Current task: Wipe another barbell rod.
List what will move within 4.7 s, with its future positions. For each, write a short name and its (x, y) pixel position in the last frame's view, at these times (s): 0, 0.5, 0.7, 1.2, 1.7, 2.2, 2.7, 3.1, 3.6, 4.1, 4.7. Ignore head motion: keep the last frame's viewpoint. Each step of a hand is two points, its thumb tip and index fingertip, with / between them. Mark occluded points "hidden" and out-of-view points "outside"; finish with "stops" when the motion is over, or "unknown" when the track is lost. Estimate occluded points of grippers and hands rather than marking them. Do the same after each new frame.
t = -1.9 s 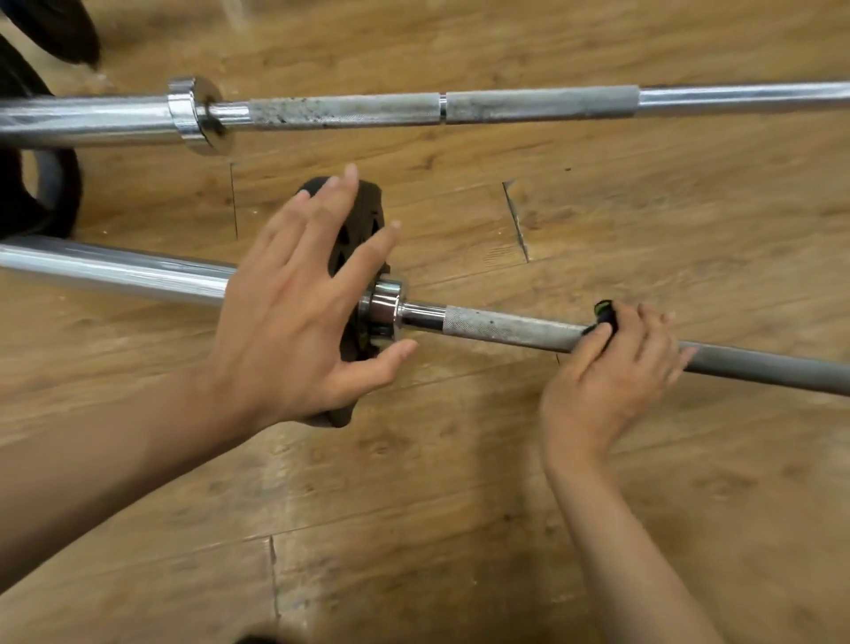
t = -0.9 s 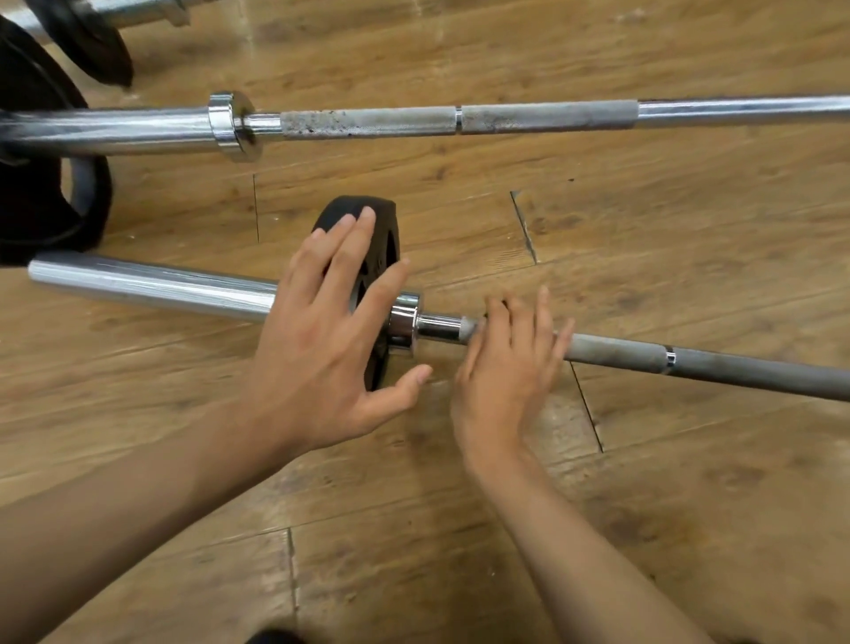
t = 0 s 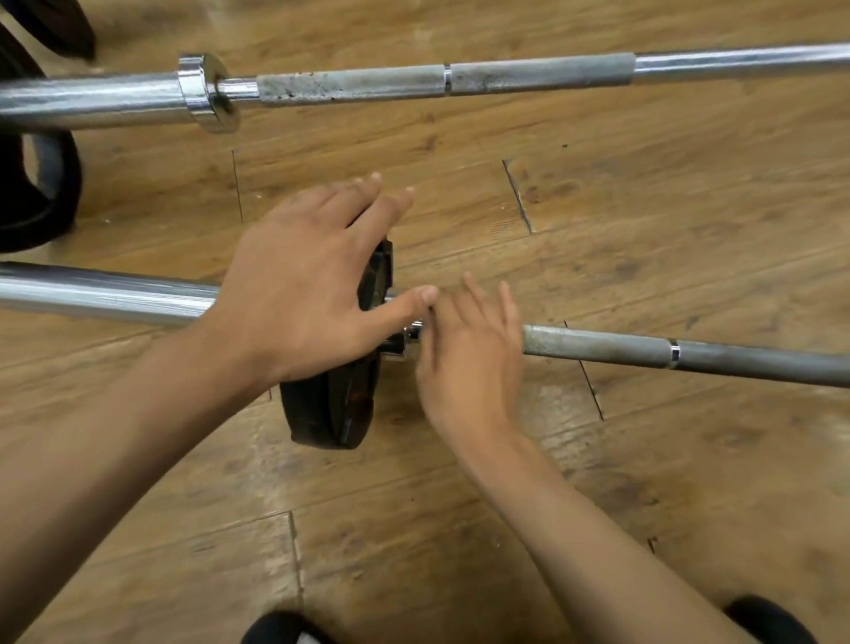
barbell with small black plate: (392, 329) (392, 344) (387, 362) (388, 412) (391, 444) (399, 438) (404, 337) (411, 269) (402, 276) (404, 355) (407, 441)
green and black sponge: (465, 329) (492, 353) (490, 358) (477, 405) (448, 430) (622, 435) (646, 358) (463, 284) (450, 286) (585, 368) (651, 451)
left hand: (435, 285)/(403, 192) (419, 337)/(380, 232) (411, 373)/(375, 261) (399, 397)/(387, 272) (406, 470)/(403, 349) (395, 436)/(399, 346) (399, 406)/(381, 320) (417, 263)/(401, 178) (411, 278)/(393, 185) (373, 450)/(378, 326) (408, 473)/(409, 364)
right hand: (435, 313)/(432, 293) (443, 337)/(442, 324) (483, 374)/(477, 331) (472, 428)/(457, 378) (436, 447)/(427, 406) (624, 445)/(595, 389) (653, 374)/(623, 323) (473, 303)/(439, 246) (460, 300)/(426, 251) (596, 383)/(572, 329) (678, 468)/(636, 415)

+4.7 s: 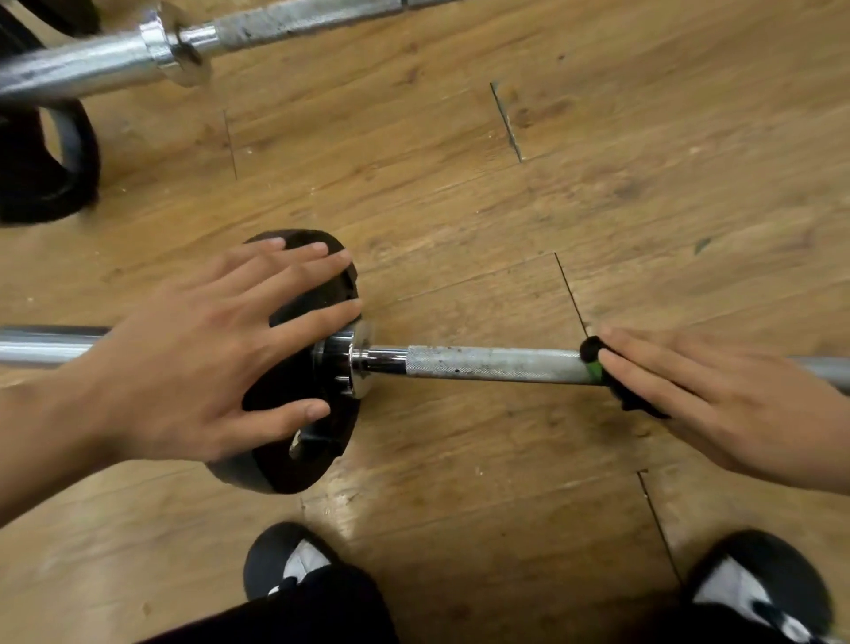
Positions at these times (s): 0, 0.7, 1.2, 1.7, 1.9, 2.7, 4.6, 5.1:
barbell with small black plate: (345, 359) (345, 405) (341, 423) (356, 314) (347, 276) (363, 177) (354, 392) (344, 428)
green and black sponge: (622, 374) (588, 410) (478, 414) (446, 313) (430, 278) (509, 205) (502, 382) (571, 422)
left hand: (337, 384)/(353, 290) (299, 472)/(345, 370) (311, 475)/(350, 377) (341, 395)/(357, 314) (327, 316)/(329, 230) (357, 161)/(339, 80) (354, 460)/(352, 362) (322, 486)/(347, 369)
right hand: (656, 393)/(601, 336) (608, 436)/(561, 367) (509, 428)/(454, 377) (456, 328)/(418, 276) (454, 286)/(414, 239) (546, 216)/(499, 170) (491, 406)/(442, 351) (584, 445)/(531, 389)

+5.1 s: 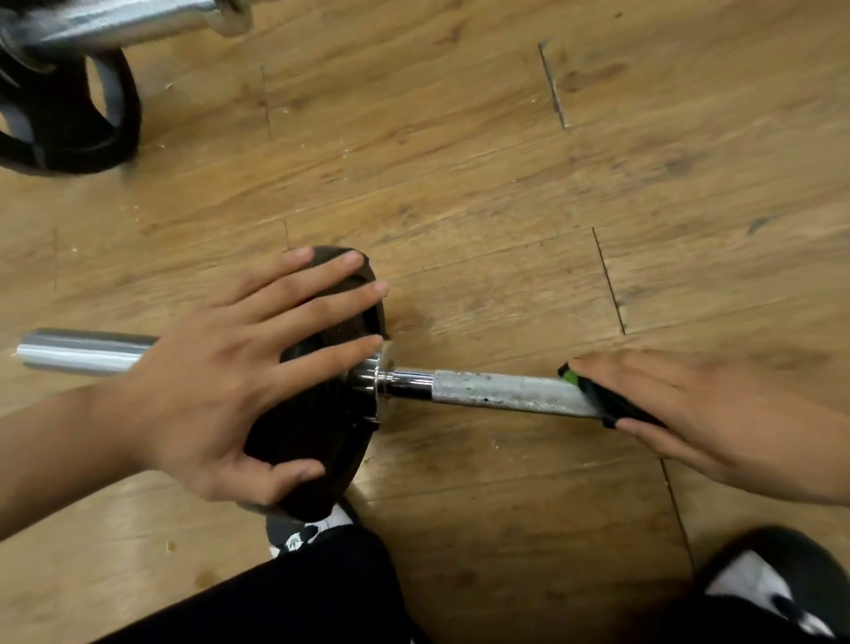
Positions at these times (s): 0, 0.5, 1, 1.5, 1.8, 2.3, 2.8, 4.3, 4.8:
barbell with small black plate: (369, 380) (366, 313) (386, 214) (408, 181) (403, 164) (400, 187) (367, 239) (338, 240) (339, 286)
green and black sponge: (600, 396) (485, 326) (450, 227) (671, 219) (462, 197) (463, 217) (412, 244) (384, 232) (387, 248)
left hand: (344, 433)/(375, 323) (349, 318)/(365, 197) (388, 211)/(388, 115) (414, 212)/(406, 117) (420, 180)/(403, 95) (407, 214)/(366, 112) (362, 248)/(331, 153) (375, 218)/(328, 120) (353, 228)/(335, 136)
right hand: (613, 419)/(560, 361) (493, 346)/(448, 290) (455, 254)/(421, 202) (670, 233)/(641, 167) (492, 213)/(440, 157) (464, 255)/(442, 174) (382, 230)/(396, 181) (370, 229)/(372, 172) (367, 251)/(371, 246)

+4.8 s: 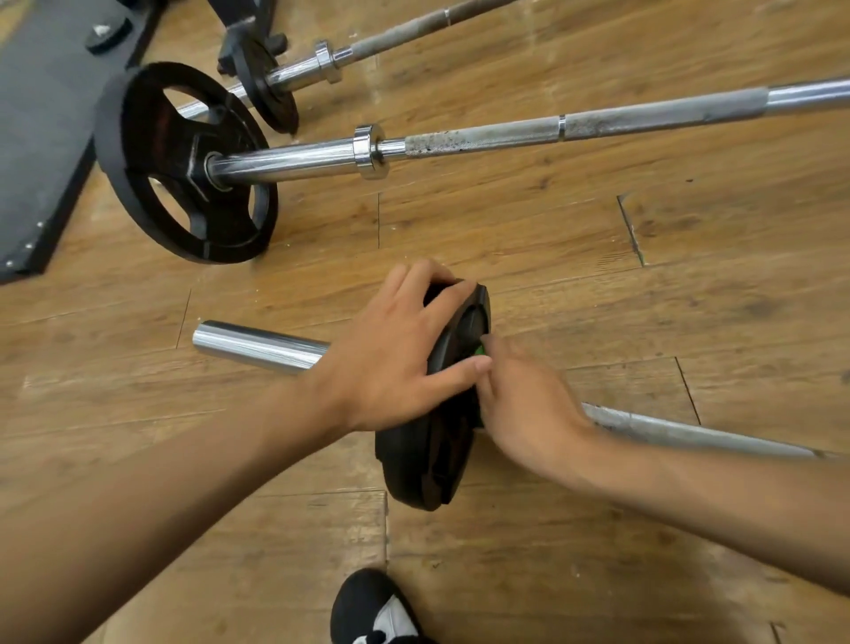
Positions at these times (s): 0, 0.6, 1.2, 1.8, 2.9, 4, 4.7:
barbell with small black plate: (462, 398) (446, 444) (462, 382) (468, 352) (466, 353) (462, 392) (473, 319)
green and black sponge: (489, 361) (475, 418) (485, 363) (505, 321) (493, 340) (484, 384) (508, 319)
left hand: (489, 355)/(469, 275) (462, 463)/(445, 358) (494, 365)/(467, 287) (501, 328)/(468, 248) (491, 373)/(453, 280) (479, 391)/(452, 309) (483, 306)/(465, 236)
right hand: (474, 363)/(471, 356) (460, 416)/(465, 406) (472, 378)/(476, 353) (491, 323)/(494, 330) (480, 347)/(481, 322) (478, 437)/(479, 363) (487, 333)/(504, 270)

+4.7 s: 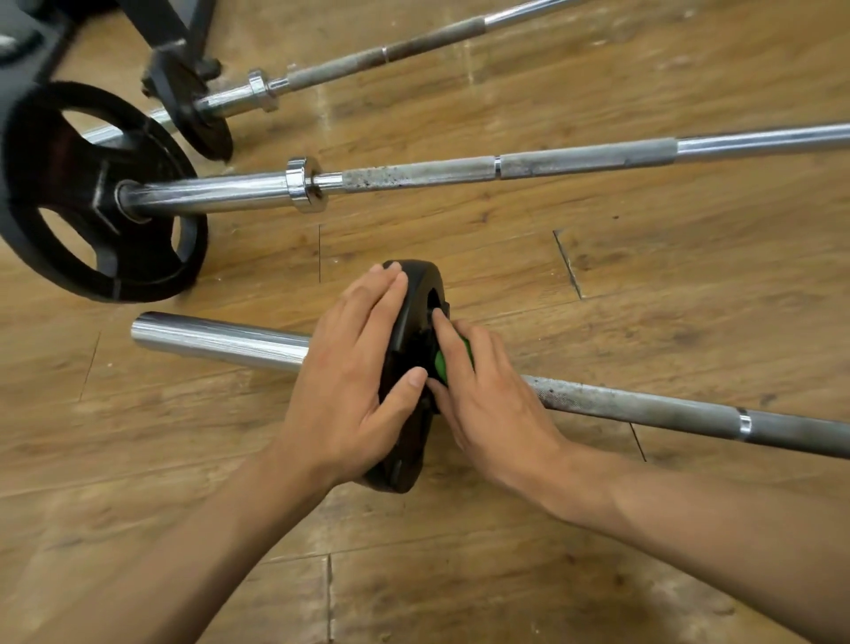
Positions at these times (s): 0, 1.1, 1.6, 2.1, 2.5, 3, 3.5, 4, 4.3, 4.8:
barbell with small black plate: (414, 365) (380, 348) (364, 396) (358, 395) (348, 415) (342, 442) (346, 469) (342, 519) (345, 522) (353, 502)
green and black sponge: (452, 361) (315, 331) (365, 355) (352, 364) (338, 376) (262, 396) (246, 431) (312, 478) (199, 470) (155, 445)
left hand: (422, 355)/(402, 278) (284, 365)/(318, 317) (363, 356)/(369, 339) (365, 364)/(363, 356) (345, 381)/(341, 365) (275, 367)/(275, 384) (252, 410)/(255, 406) (319, 471)/(316, 453) (208, 441)/(211, 455) (154, 423)/(168, 424)
right hand: (431, 377)/(446, 310) (293, 346)/(319, 297) (356, 318)/(376, 275) (345, 337)/(358, 308) (338, 346)/(343, 332) (320, 386)/(334, 347) (293, 425)/(329, 371) (311, 442)/(306, 381) (312, 475)/(295, 409) (338, 428)/(311, 376)

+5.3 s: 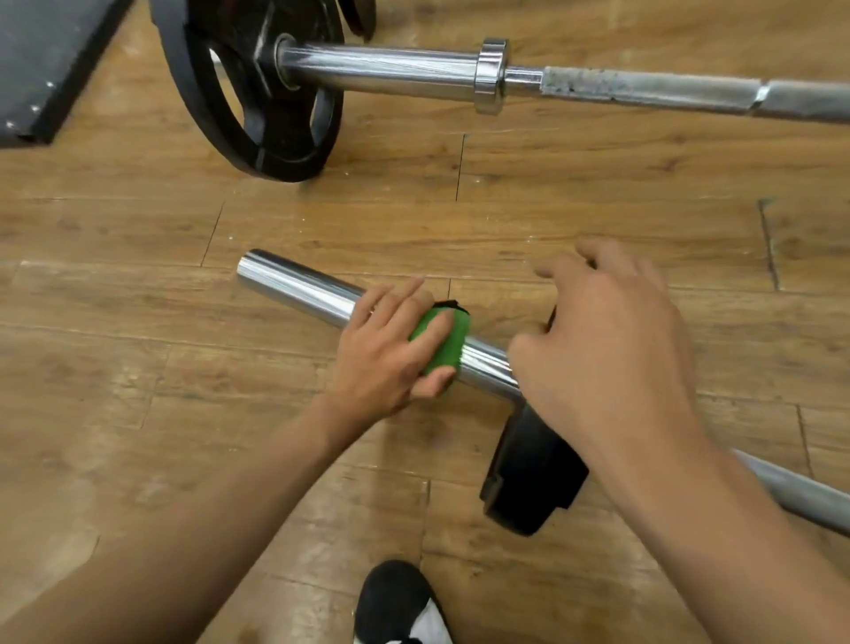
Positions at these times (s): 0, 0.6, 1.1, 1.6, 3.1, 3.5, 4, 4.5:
barbell with small black plate: (555, 405) (571, 355) (524, 440) (536, 437) (611, 274) (613, 256) (580, 298) (522, 469)
green and black sponge: (436, 337) (489, 305) (265, 317) (473, 390) (548, 251) (520, 239) (442, 258) (363, 388)
left hand: (459, 353)/(441, 309) (510, 304)/(484, 291) (278, 292)/(276, 299) (498, 417)/(492, 373) (563, 270)/(561, 220) (537, 251)/(525, 200) (464, 255)/(447, 236) (377, 372)/(364, 368)
right hand: (542, 329)/(544, 276) (562, 255)/(550, 232) (480, 396)/(498, 368) (505, 371)/(510, 352) (614, 178)/(610, 123) (611, 154)/(611, 111) (572, 225)/(599, 216) (504, 397)/(521, 348)

